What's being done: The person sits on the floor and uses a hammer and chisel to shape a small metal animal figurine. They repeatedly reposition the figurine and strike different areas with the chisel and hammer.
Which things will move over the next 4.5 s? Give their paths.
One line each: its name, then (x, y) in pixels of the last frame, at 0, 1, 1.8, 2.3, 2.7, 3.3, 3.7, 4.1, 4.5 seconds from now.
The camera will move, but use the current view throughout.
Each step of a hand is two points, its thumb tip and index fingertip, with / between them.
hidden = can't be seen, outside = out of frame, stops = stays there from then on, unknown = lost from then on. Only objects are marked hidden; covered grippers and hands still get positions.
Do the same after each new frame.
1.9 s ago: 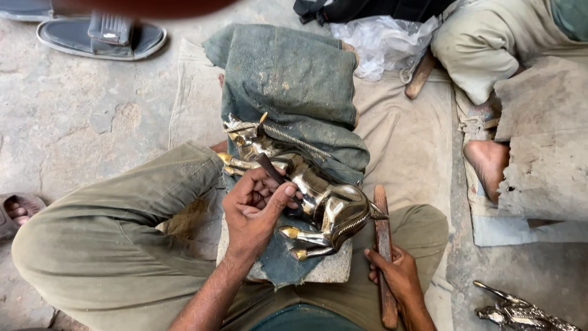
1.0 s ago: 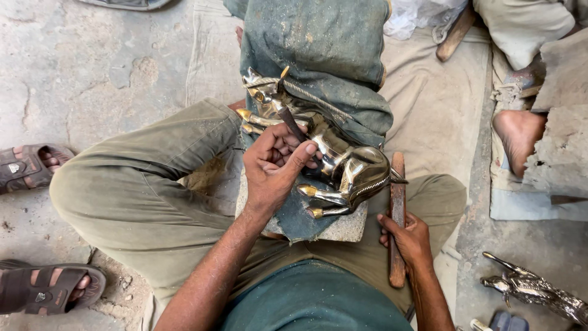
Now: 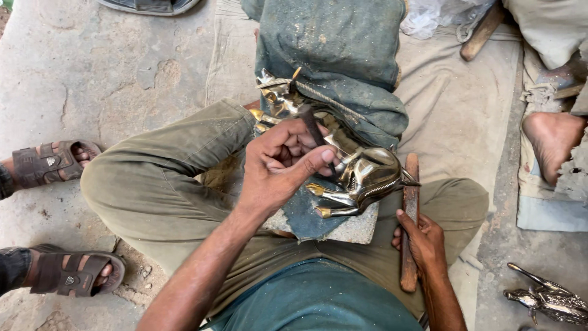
dark steel chisel: (318, 138) (447, 140) (423, 158) (422, 156) (414, 156) (410, 162) (408, 165) (398, 163) (395, 166)
wooden mallet stick: (410, 222) (545, 158) (485, 144) (488, 130) (529, 176) (470, 151) (530, 186) (501, 165) (509, 197)
left hand: (327, 154)/(326, 137) (441, 162)/(451, 128) (418, 177)/(427, 145) (417, 178)/(423, 146) (410, 177)/(413, 146) (403, 183)/(410, 153) (399, 185)/(409, 153) (394, 184)/(405, 149) (384, 186)/(398, 157)
right hand: (399, 213)/(398, 217) (499, 170)/(511, 149) (492, 174)/(506, 153) (496, 167)/(498, 148) (498, 160)/(520, 135) (497, 172)/(497, 161) (496, 184)/(497, 174) (466, 208)/(472, 185) (463, 232)/(476, 209)

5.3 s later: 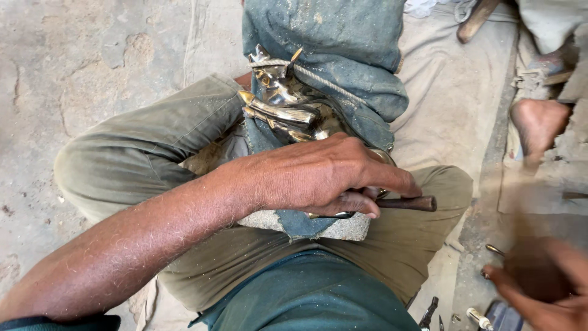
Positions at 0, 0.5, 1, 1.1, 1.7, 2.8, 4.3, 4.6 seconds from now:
dark steel chisel: (401, 203) (367, 210) (361, 208) (361, 207) (352, 208) (370, 162) (447, 94) (376, 33)
wooden mallet stick: (531, 239) (508, 252) (548, 285) (484, 245) (514, 245) (482, 162) (428, 189) (376, 213)
left hand: (383, 223)/(421, 195) (343, 227)/(391, 204) (336, 225)/(379, 198) (335, 226)/(378, 199) (331, 224)/(374, 198) (379, 184)/(381, 155) (436, 110)/(441, 96) (361, 41)/(385, 30)
right hand: (484, 262)/(506, 255) (479, 277)/(497, 272) (469, 280)/(483, 273) (468, 279)/(476, 266) (494, 280)/(500, 263) (411, 178)/(430, 174) (412, 200)/(423, 180) (387, 200)/(391, 176)

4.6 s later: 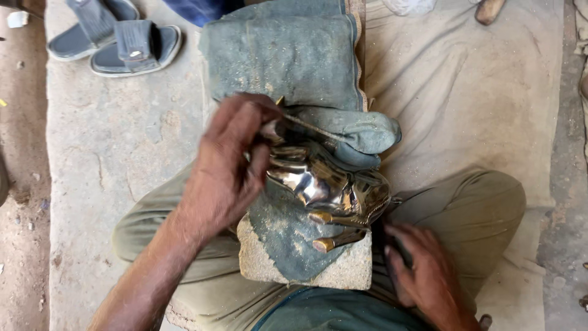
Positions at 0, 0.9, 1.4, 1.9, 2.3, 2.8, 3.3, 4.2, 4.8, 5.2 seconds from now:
shiny metal bull figurine: (320, 180) (303, 187) (293, 165) (289, 172) (286, 176) (287, 166) stops
dark steel chisel: (268, 131) (209, 171) (191, 181) (193, 205) (195, 209) (248, 246) (298, 208) (284, 217) (286, 220) (287, 222)
wooden mallet stick: (393, 257) (378, 265) (378, 265) (378, 265) (378, 265) (378, 265) (376, 266) (469, 260) (381, 246) (420, 239)
left hand: (255, 142)/(276, 126) (240, 184)/(221, 142) (229, 190)/(209, 169) (228, 208)/(216, 210) (228, 211)/(220, 200) (255, 252)/(258, 240) (311, 227)/(309, 203) (292, 236)/(280, 204) (298, 240)/(292, 222) (300, 241)/(288, 216)
right hand: (391, 252)/(392, 223) (389, 238)/(383, 225) (370, 180)/(368, 171) (368, 184)/(365, 163) (370, 201)/(370, 171) (365, 218)/(365, 198) (354, 215)/(359, 200) (393, 294)/(409, 242) (411, 285)/(415, 264) (400, 295)/(414, 267)

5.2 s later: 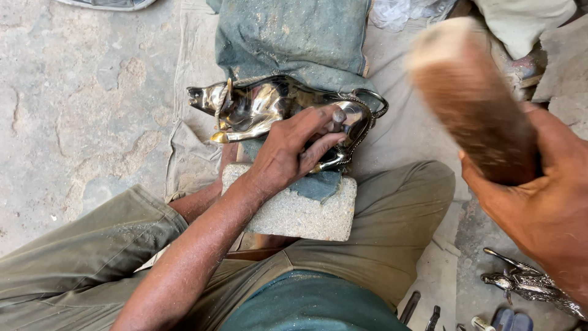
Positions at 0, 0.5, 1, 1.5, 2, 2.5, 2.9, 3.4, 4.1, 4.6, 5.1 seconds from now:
dark steel chisel: (334, 121) (343, 128) (339, 132) (364, 144) (375, 156) (372, 162) (371, 155) (369, 155) (362, 157) stops
wooden mallet stick: (478, 110) (442, 135) (434, 147) (422, 211) (492, 209) (504, 249) (502, 232) (510, 229) (513, 202) (509, 234) (461, 184)
left hand: (342, 143)/(338, 113) (345, 146)/(345, 120) (344, 143)/(344, 121) (359, 161)/(374, 133) (361, 165)/(386, 147) (361, 173)/(387, 157) (361, 168)/(383, 145) (361, 167)/(387, 146) (353, 172)/(371, 148) (352, 175)/(374, 154) (350, 173)/(368, 150)
right hand: (456, 158)/(477, 126) (470, 165)/(490, 145) (467, 179)/(480, 171) (405, 230)/(413, 206) (439, 233)/(457, 222) (442, 228)/(459, 226) (447, 219)/(462, 221) (449, 214)/(463, 217) (451, 216)/(464, 214) (448, 213)/(455, 214) (446, 218)/(460, 218)

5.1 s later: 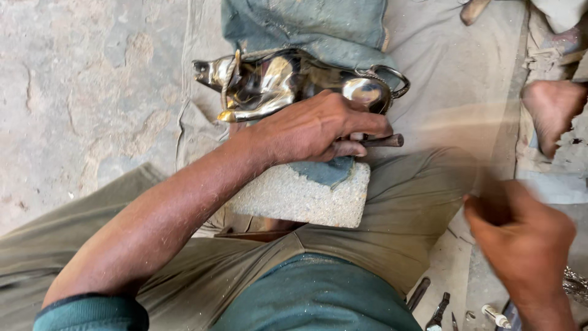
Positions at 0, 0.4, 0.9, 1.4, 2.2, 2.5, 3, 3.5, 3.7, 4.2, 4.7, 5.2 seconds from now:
shiny metal bull figurine: (314, 82) (314, 82) (314, 82) (314, 82) (324, 72) (332, 115) (338, 121) (349, 123) stops
dark steel chisel: (377, 142) (374, 144) (310, 50) (203, 34) outside outside (322, 21) (415, 258) (410, 286) (405, 281) (399, 292) (395, 293)
wooden mallet stick: (487, 170) (437, 178) (365, 209) stops
left hand: (366, 156)/(387, 132) (373, 154)/(392, 135) (319, 74)/(313, 45) (233, 25)/(219, 16) outside/(216, 2) outside (337, 12)/(323, 19) (433, 246)/(462, 233) (432, 291)/(449, 258) (428, 279)/(445, 254) (409, 282)/(432, 262) (407, 276)/(409, 240)
right hand: (467, 206)/(484, 206) (435, 212)/(448, 196) (375, 214)/(383, 191) (422, 110)/(418, 93) (440, 95)/(457, 55) (394, 189)/(378, 161) (396, 206)/(394, 185) (427, 249)/(484, 242) (430, 270)/(516, 273) (423, 261)/(513, 258) (421, 257)/(497, 245) (405, 248)/(472, 238)

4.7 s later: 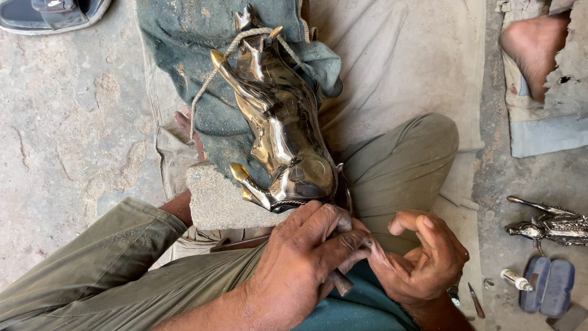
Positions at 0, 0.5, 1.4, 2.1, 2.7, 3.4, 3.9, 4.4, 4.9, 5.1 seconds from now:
dark steel chisel: (338, 279) (338, 279) (311, 163) (381, 151) (389, 161) (383, 170) (384, 184) (370, 190) (358, 183) (367, 189)
wooden mallet stick: (344, 195) (344, 195) (337, 186) (477, 158) (493, 145) (486, 196) (502, 196) (491, 190) (520, 205) (512, 227)
left hand: (350, 266)/(367, 243) (350, 261)/(347, 225) (312, 188)/(317, 170) (376, 172)/(379, 154) (362, 191)/(386, 148) (361, 194)/(378, 161) (360, 204)/(387, 171) (348, 204)/(372, 177) (351, 203)/(359, 173) (352, 207)/(371, 179)
right hand: (372, 237)/(430, 215) (361, 231)/(409, 211) (324, 192)/(343, 149) (435, 205)/(452, 175) (460, 197)/(468, 185) (450, 201)/(461, 201) (464, 217)/(474, 198) (467, 234)/(473, 214) (465, 229)/(484, 213) (469, 220)/(494, 208)

